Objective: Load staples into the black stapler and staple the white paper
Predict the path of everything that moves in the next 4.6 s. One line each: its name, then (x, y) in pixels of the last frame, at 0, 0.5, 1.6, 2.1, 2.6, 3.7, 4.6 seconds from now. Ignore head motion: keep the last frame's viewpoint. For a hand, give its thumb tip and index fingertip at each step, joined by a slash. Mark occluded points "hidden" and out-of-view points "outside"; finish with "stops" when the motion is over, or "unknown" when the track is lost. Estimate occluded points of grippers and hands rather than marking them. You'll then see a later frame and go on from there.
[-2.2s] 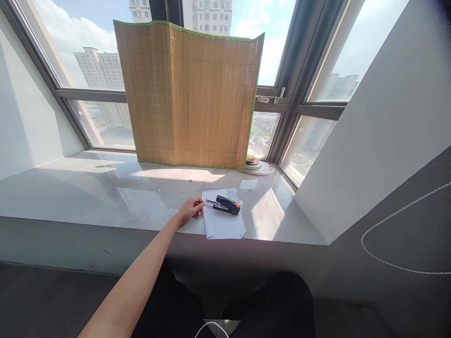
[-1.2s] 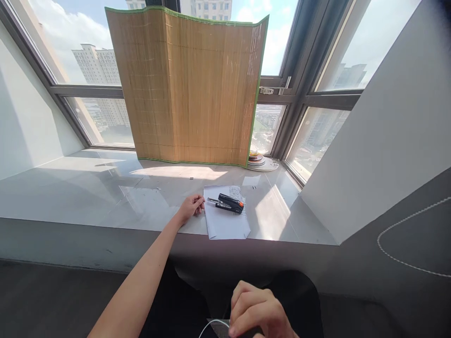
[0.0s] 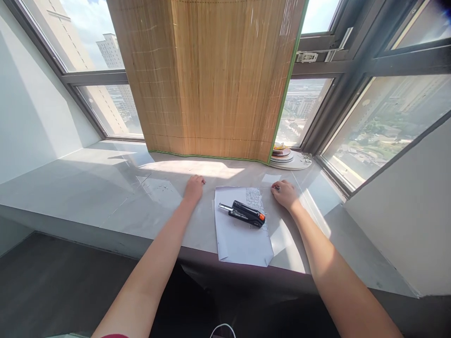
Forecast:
short silver staple strip: (204, 181) hidden (221, 198) (224, 202) hidden hidden hidden
left hand: (201, 183)/(205, 184) (202, 184)/(206, 184) (226, 197)/(224, 195) (225, 203)/(224, 200) (223, 208)/(224, 200) (222, 200)/(222, 198) (223, 201)/(226, 203)
right hand: (273, 189)/(271, 188) (273, 189)/(269, 184) (275, 190)/(270, 185) (276, 190)/(271, 185) (277, 192)/(271, 187) (278, 192)/(272, 188) (269, 188)/(264, 181)

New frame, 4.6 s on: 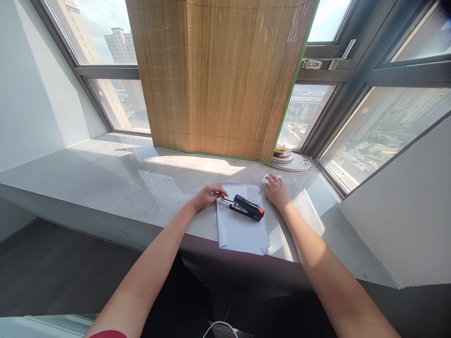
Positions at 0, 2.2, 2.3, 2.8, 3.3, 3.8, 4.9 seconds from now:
right hand: (269, 185)/(265, 179) outside outside outside outside/(172, 337) outside/(171, 336) outside/(172, 336)

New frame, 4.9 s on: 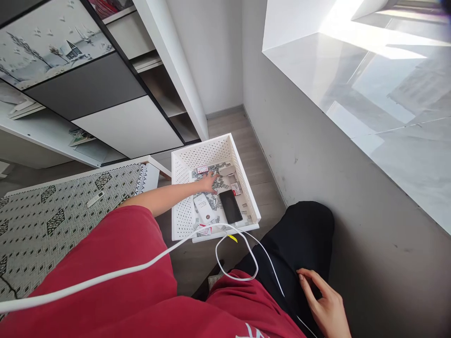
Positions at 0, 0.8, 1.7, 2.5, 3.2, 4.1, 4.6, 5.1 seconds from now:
white power bank: (204, 208) (204, 208) (206, 215) (212, 197) (208, 226) (208, 218) stops
left hand: (215, 193)/(218, 176) (216, 184)/(213, 178) (201, 215)/(208, 210) (208, 194)/(212, 193) (204, 221)/(209, 219) (207, 187)/(209, 177) unknown

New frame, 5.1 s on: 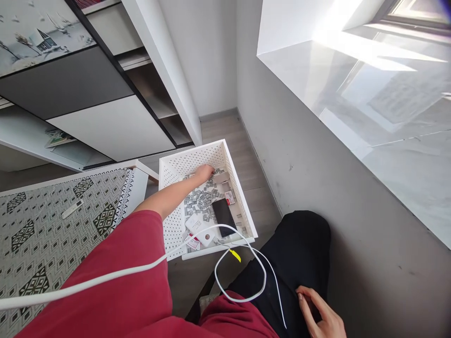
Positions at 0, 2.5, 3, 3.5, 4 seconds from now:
long silver staple strip: hidden (222, 176) (236, 178) (275, 197) (392, 230)
left hand: (215, 175)/(213, 177) (224, 177)/(218, 183) (240, 179)/(234, 189) (285, 197)/(267, 210) (435, 241)/(367, 243)

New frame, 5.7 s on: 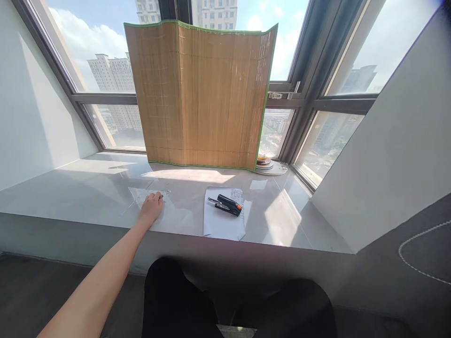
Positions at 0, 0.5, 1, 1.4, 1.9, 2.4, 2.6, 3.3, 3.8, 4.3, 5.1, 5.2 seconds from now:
left hand: (161, 198)/(162, 200) (162, 198)/(163, 200) (162, 198)/(164, 201) (165, 199)/(166, 200) (159, 202)/(164, 196) (182, 194)/(187, 191) (191, 192)/(192, 189) (213, 203)/(213, 201) stops

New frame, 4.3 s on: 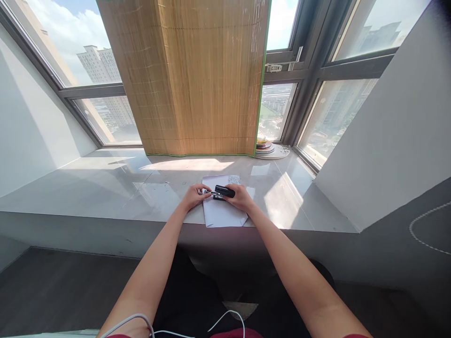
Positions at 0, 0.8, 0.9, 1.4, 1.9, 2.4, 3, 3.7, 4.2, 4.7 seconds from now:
white paper: (223, 209) (223, 209) (223, 209) (223, 209) (220, 208) (218, 209) (210, 208) stops
left hand: (211, 194)/(211, 192) (210, 193)/(210, 192) (210, 193)/(209, 192) (213, 202)/(213, 194) (210, 197)/(211, 194) (207, 194)/(211, 193) (206, 196)/(210, 198) (203, 184)/(207, 186) (196, 179)/(201, 186) (198, 180)/(201, 185)
right hand: (224, 197)/(222, 192) (224, 196)/(223, 191) (225, 196)/(224, 191) (219, 205)/(217, 198) (219, 202)/(218, 195) (219, 202)/(218, 194) (219, 201)/(218, 196) (230, 186)/(226, 191) (226, 193)/(222, 187) (222, 194)/(220, 189)

